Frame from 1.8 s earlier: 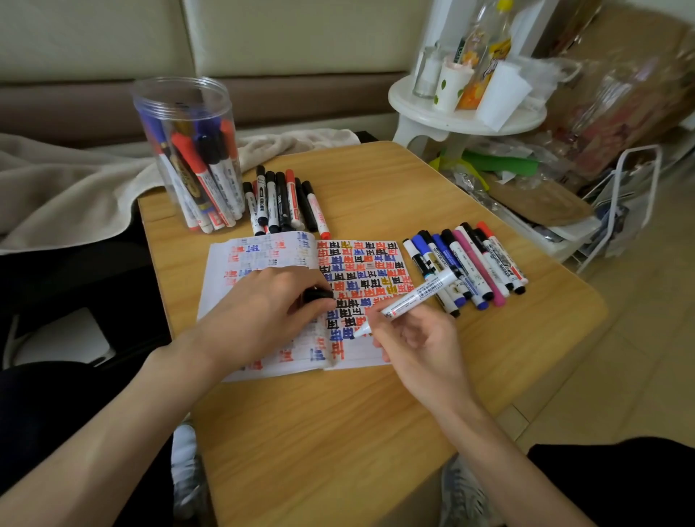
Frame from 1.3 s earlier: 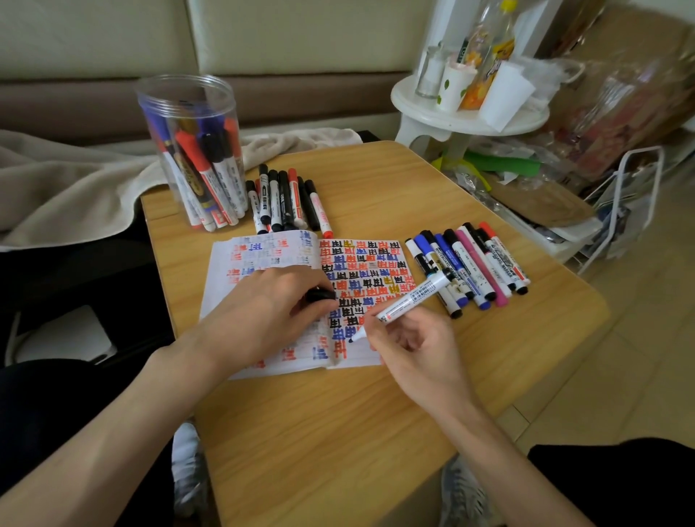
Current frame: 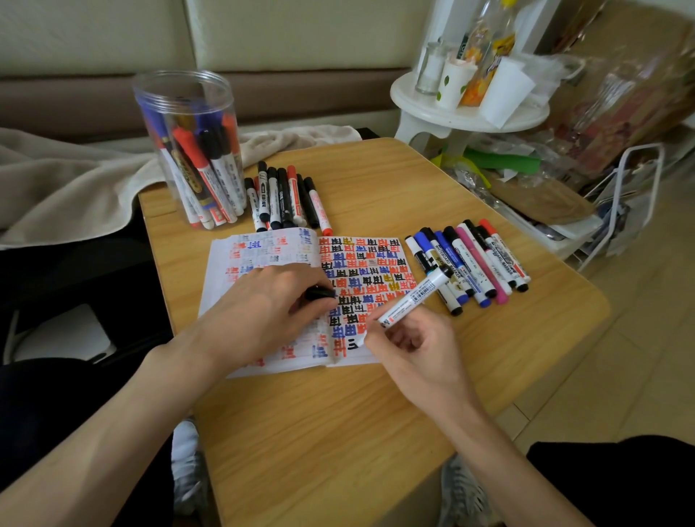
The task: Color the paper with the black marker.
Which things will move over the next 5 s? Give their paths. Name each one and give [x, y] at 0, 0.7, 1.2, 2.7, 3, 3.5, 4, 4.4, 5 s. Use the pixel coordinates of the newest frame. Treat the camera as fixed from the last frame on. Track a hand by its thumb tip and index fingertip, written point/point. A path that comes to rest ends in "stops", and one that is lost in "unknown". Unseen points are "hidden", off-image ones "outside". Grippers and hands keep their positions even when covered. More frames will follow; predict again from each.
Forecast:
white marker with black print: [405, 305] [406, 305] [409, 304] [430, 287] [427, 283] [408, 289] [385, 287] [379, 287] [334, 227]
black marker cap: [320, 292] [320, 293] [320, 293] [338, 296] [341, 297] [339, 295] [325, 282] [322, 283] [286, 187]
left hand: [337, 300]/[335, 295] [337, 300]/[335, 295] [336, 300]/[334, 295] [352, 316]/[351, 294] [355, 311]/[353, 291] [358, 310]/[354, 291] [335, 290]/[341, 274] [329, 288]/[334, 275] [302, 206]/[296, 185]
right hand: [364, 334]/[365, 331] [367, 324]/[368, 317] [371, 323]/[370, 320] [394, 296]/[396, 291] [391, 292]/[391, 287] [371, 303]/[370, 291] [395, 294]/[392, 277] [386, 293]/[386, 277] [340, 258]/[338, 232]

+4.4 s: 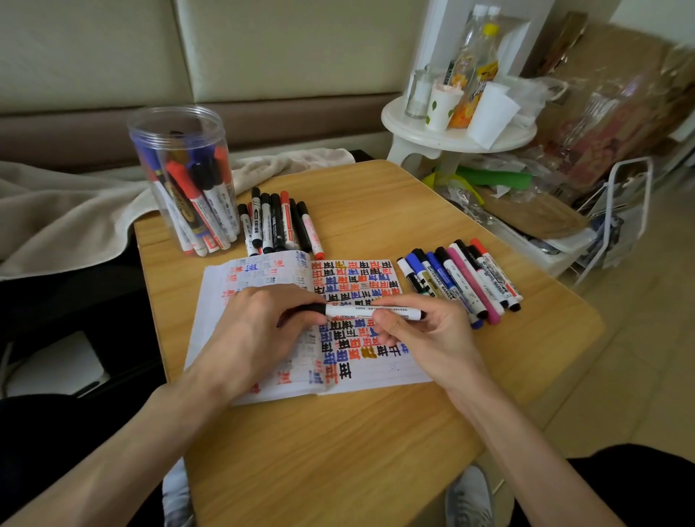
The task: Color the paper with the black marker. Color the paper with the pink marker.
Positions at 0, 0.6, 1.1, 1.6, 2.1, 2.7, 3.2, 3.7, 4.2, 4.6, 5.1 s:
white marker with black print: [369, 312] [322, 255] [144, 50] [170, 97] [198, 152] hidden hidden hidden hidden hidden hidden
black marker cap: [313, 310] [273, 219] outside [138, 19] [188, 116] hidden hidden hidden hidden hidden hidden
white marker with pink print: [312, 234] [312, 234] [312, 234] [312, 234] [312, 234] [312, 234] [312, 234] [356, 225] [377, 265] [403, 281] [423, 304]
black marker cap: [302, 208] [302, 208] [302, 208] [302, 208] [302, 208] [302, 208] [302, 208] [330, 220] [328, 279] [346, 291] [320, 305]
left hand: [319, 315]/[325, 301] [288, 237]/[284, 216] outside [142, 31]/outside [172, 99]/[179, 104] [240, 182]/[243, 153] [288, 266]/[298, 246] [288, 264]/[300, 252] [339, 285]/[342, 265] [348, 296]/[345, 305] [327, 311]/[333, 307]
right hand: [376, 318]/[376, 302] [329, 285]/[327, 259] [295, 286]/[293, 258] [296, 284]/[292, 262] [297, 285]/[293, 264] [298, 278]/[295, 260] [320, 252]/[330, 234] [367, 226]/[374, 227] [421, 245]/[406, 257] [394, 273]/[382, 281] [410, 298]/[401, 318]

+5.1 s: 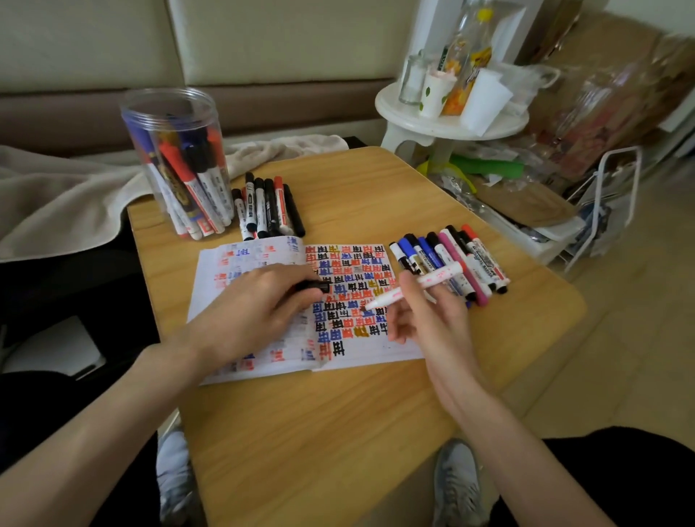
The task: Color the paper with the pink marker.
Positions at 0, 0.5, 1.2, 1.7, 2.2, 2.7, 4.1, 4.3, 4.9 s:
white marker with pink print: [414, 286] [396, 302] [397, 306] [395, 307] [390, 311] [398, 305] [397, 305] [395, 307] [408, 293]
black marker cap: [314, 287] [308, 298] [309, 298] [310, 298] [309, 298] [309, 299] [309, 299] [309, 299] [326, 298]
left hand: [321, 291]/[326, 288] [321, 305]/[321, 295] [322, 304]/[321, 295] [321, 304]/[318, 295] [322, 304]/[320, 294] [321, 303]/[319, 295] [322, 306]/[320, 296] [321, 307]/[320, 296] [335, 307]/[337, 291]
right hand: [401, 278]/[392, 298] [362, 314]/[366, 317] [361, 324]/[365, 325] [360, 327]/[364, 326] [356, 330]/[359, 328] [365, 319]/[366, 320] [365, 319]/[367, 322] [363, 325]/[367, 330] [373, 300]/[377, 291]

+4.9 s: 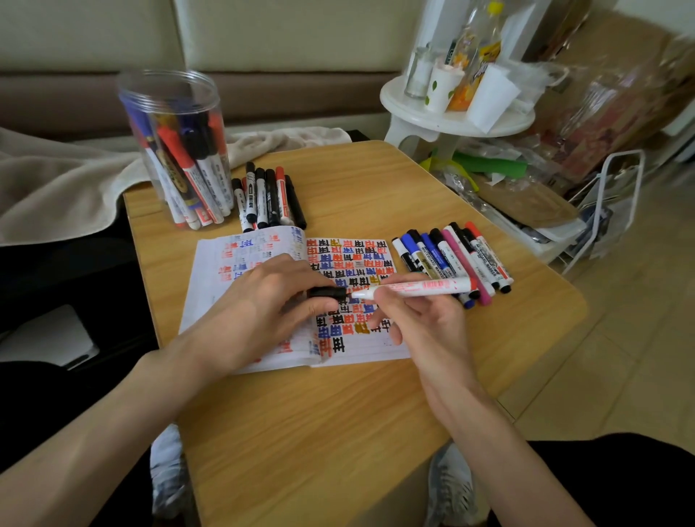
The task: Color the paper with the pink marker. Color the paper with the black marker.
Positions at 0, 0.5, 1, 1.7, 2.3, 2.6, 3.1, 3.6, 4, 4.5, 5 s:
white marker with pink print: [413, 289] [393, 295] [372, 291] [360, 285] [438, 261] [436, 261] [439, 269] stops
black marker cap: [328, 292] [323, 294] [311, 288] [306, 264] [421, 237] stops
all-black marker: [295, 203] [295, 203] [295, 203] [295, 203] [295, 203] [295, 203] [295, 203] [291, 199] [343, 194] [363, 250] [451, 246]
slim black marker cap: [289, 184] [289, 184] [289, 184] [289, 184] [289, 184] [289, 184] [289, 184] [285, 180] [318, 192] [320, 263] [305, 265]
left hand: [337, 301]/[338, 285] [331, 296]/[336, 285] [319, 288]/[321, 285] [309, 271]/[320, 255] [346, 272]/[348, 234] [346, 275]/[346, 242] [299, 265]/[302, 246] [272, 258]/[276, 245] [282, 256]/[286, 241] [335, 266]/[342, 249] [330, 264]/[326, 281]
right hand: [376, 296]/[380, 287] [352, 307]/[352, 289] [374, 295]/[369, 280] [351, 295]/[357, 282] [430, 259]/[447, 259] [425, 257]/[442, 250] [317, 234]/[330, 224] [297, 218]/[307, 210] [353, 196]/[361, 193] [409, 231]/[399, 240] [427, 247]/[420, 247]

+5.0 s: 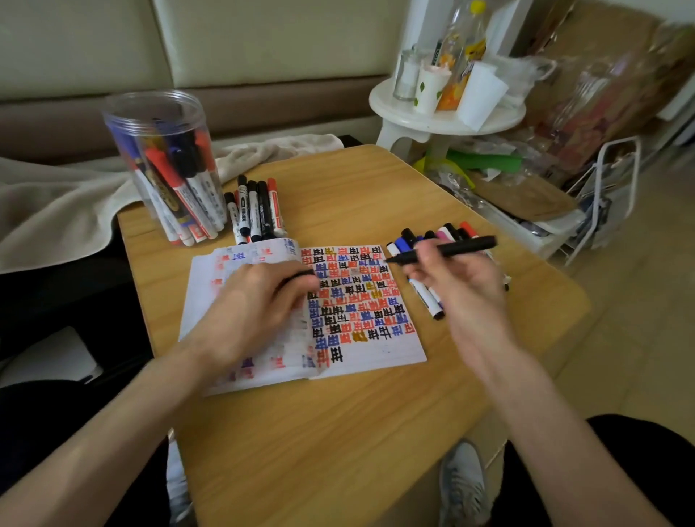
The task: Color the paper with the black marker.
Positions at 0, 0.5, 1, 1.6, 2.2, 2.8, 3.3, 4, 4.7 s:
all-black marker: [443, 250] [396, 297] [393, 311] stops
slim black marker cap: [298, 277] [305, 307] stops
left hand: [322, 275]/[320, 292] [325, 309]/[327, 302] [320, 311]/[323, 305] [321, 307]/[323, 305] [321, 311]/[323, 307] [320, 315]/[325, 294] [319, 316]/[324, 296] stops
right hand: [419, 252]/[413, 252] [367, 311]/[369, 310] [358, 326]/[361, 326] [354, 334]/[357, 330] [356, 334]/[359, 330] [357, 337]/[359, 334] [353, 333]/[355, 330] [355, 331]/[357, 328] [356, 338]/[360, 335]

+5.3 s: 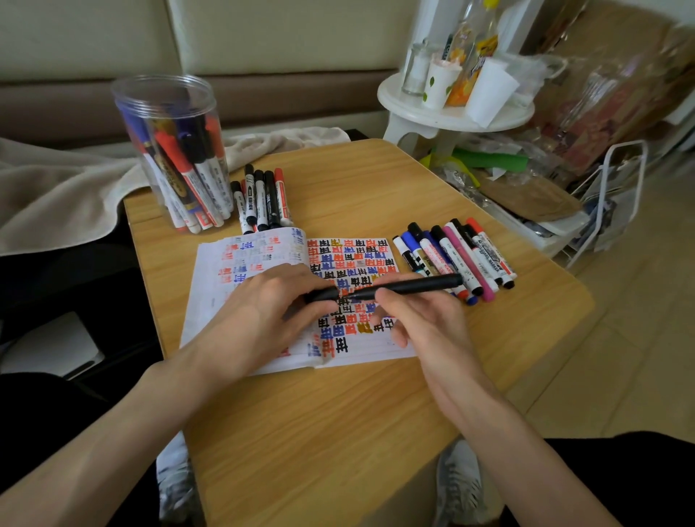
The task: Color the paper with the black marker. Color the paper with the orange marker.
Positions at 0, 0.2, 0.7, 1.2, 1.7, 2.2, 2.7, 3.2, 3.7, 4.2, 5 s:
all-black marker: [404, 287] [395, 288] [376, 293] [367, 292] [396, 263] [459, 255] [450, 256] [441, 257] stops
slim black marker cap: [320, 294] [327, 297] [317, 292] [319, 289] [363, 243] [440, 233] [434, 234] [427, 235] stops
orange-capped white marker: [282, 197] [282, 197] [282, 197] [282, 197] [282, 197] [282, 197] [282, 197] [282, 197] [284, 196] [329, 217] [406, 266]
left hand: [336, 301]/[336, 289] [340, 305]/[343, 286] [333, 294]/[336, 287] [322, 291]/[324, 282] [338, 283]/[337, 230] [364, 269]/[364, 246] [320, 252]/[328, 240] [265, 250]/[275, 242] [256, 243]/[267, 232] [290, 248]/[289, 215] [361, 273]/[359, 286]
right hand: [379, 298]/[377, 288] [373, 299]/[369, 293] [382, 297]/[375, 288] [371, 298]/[366, 284] [398, 276]/[401, 270] [448, 249]/[459, 256] [373, 239]/[386, 236] [274, 210]/[284, 212] [286, 211]/[291, 219] [379, 193]/[372, 199] [388, 261]/[380, 267]

